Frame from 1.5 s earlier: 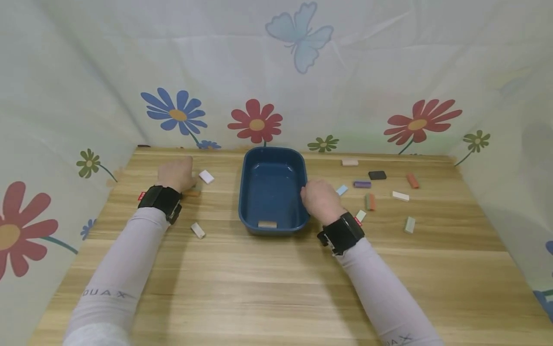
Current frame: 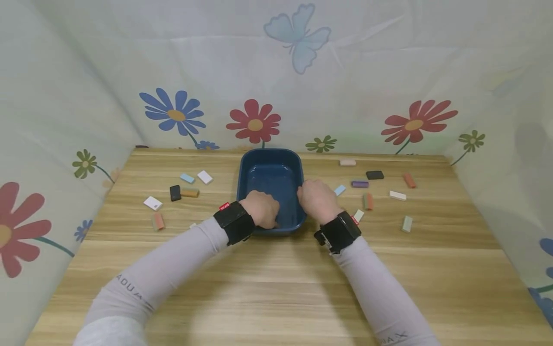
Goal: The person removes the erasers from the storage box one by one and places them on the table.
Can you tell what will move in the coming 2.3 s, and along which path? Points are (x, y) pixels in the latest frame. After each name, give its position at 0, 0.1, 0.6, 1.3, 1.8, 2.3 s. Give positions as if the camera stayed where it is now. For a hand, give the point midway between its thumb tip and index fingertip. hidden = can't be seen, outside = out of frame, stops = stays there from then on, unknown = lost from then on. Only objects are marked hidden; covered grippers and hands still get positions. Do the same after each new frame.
left hand: (278, 221) (279, 220) (280, 213) (230, 184) (195, 200) (195, 204)

